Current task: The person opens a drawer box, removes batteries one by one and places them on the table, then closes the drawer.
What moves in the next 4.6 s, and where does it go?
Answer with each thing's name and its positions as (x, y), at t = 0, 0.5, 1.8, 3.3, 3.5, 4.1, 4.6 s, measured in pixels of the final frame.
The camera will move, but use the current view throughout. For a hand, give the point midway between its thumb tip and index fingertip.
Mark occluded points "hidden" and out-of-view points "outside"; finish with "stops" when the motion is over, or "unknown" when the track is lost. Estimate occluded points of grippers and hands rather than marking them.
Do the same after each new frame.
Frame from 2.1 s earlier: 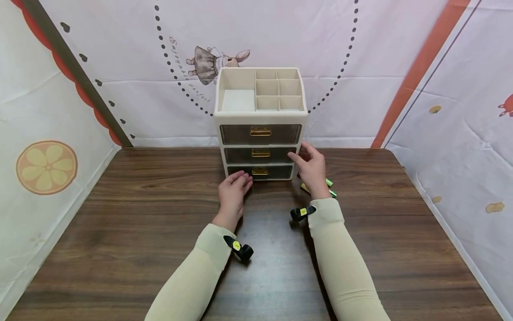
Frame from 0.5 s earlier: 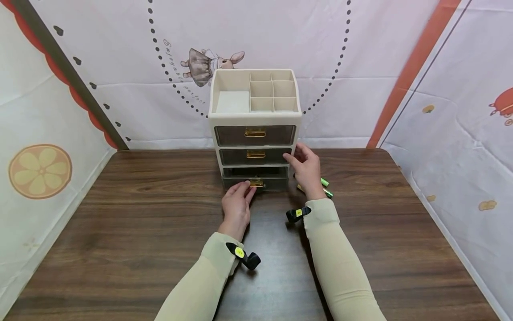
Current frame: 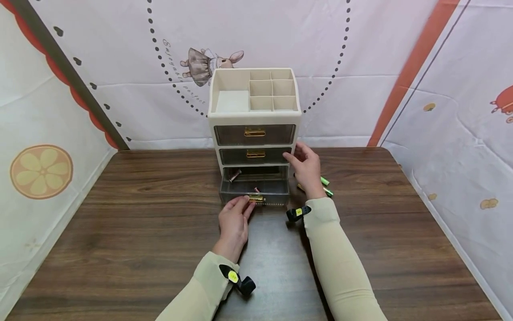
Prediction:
left hand: (243, 197) (243, 207) (241, 196) (252, 190) (252, 191) (253, 188) (246, 182)

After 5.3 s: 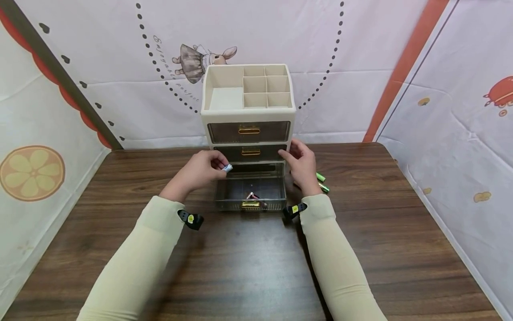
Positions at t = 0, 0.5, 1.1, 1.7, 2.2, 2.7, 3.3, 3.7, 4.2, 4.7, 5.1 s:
light blue battery: (226, 169) (210, 170) (206, 176) (206, 181) (205, 182) stops
left hand: (222, 170) (206, 172) (202, 177) (201, 182) (200, 184) (201, 182) (203, 179) (207, 174) (227, 176) (240, 184) (245, 190)

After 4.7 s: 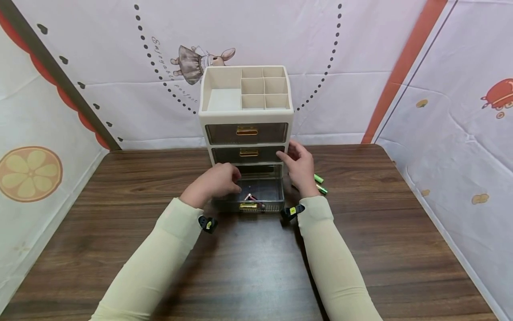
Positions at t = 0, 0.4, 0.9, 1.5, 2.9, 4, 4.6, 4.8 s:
red battery: (248, 197) (248, 197) (248, 196) (248, 193) (206, 177) (193, 181) stops
left hand: (237, 185) (243, 191) (242, 196) (239, 193) (202, 180) (187, 183) stops

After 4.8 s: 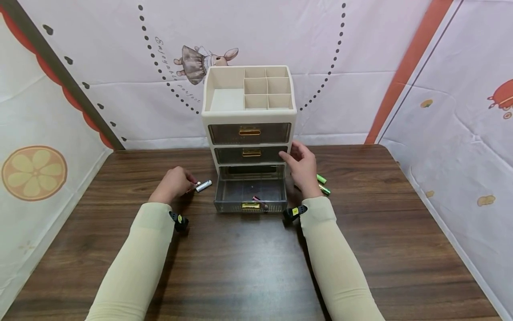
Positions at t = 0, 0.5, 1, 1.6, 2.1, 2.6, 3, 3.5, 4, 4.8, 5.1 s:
red battery: (257, 199) (257, 199) (257, 199) (257, 199) (257, 199) (257, 199) (257, 199) (259, 199) (261, 200) (258, 188) (250, 182)
left hand: (190, 186) (191, 185) (196, 176) (216, 169) (239, 171) (256, 181) (259, 189) (259, 197) (259, 200) (253, 189) (246, 184)

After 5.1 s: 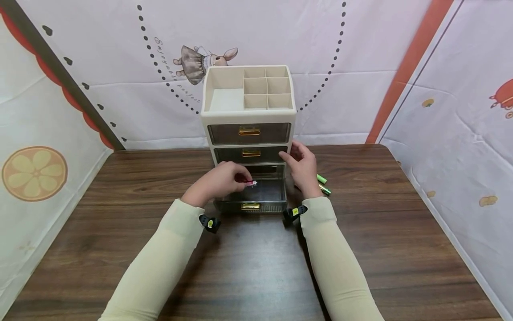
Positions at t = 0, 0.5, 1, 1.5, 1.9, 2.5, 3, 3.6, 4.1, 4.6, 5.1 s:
red battery: (250, 183) (232, 178) (211, 181) (196, 188) (191, 194) (188, 197) (188, 197) (188, 198) (186, 199) (182, 200) (179, 201)
left hand: (245, 185) (226, 179) (206, 183) (192, 190) (185, 196) (182, 198) (182, 199) (184, 199) (210, 203) (213, 206) (215, 199)

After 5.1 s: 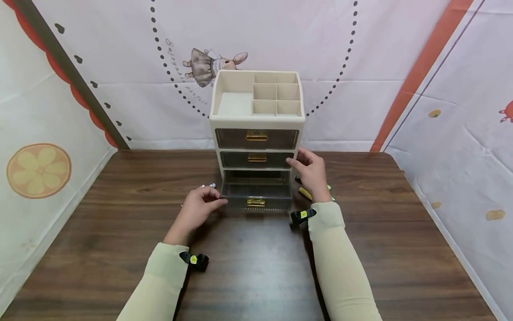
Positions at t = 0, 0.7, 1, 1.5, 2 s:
translucent gray drawer with gold handle: (256, 194) (257, 183) (258, 182) (258, 179) (258, 178)
left hand: (220, 202) (222, 184) (223, 183) (223, 176) unknown

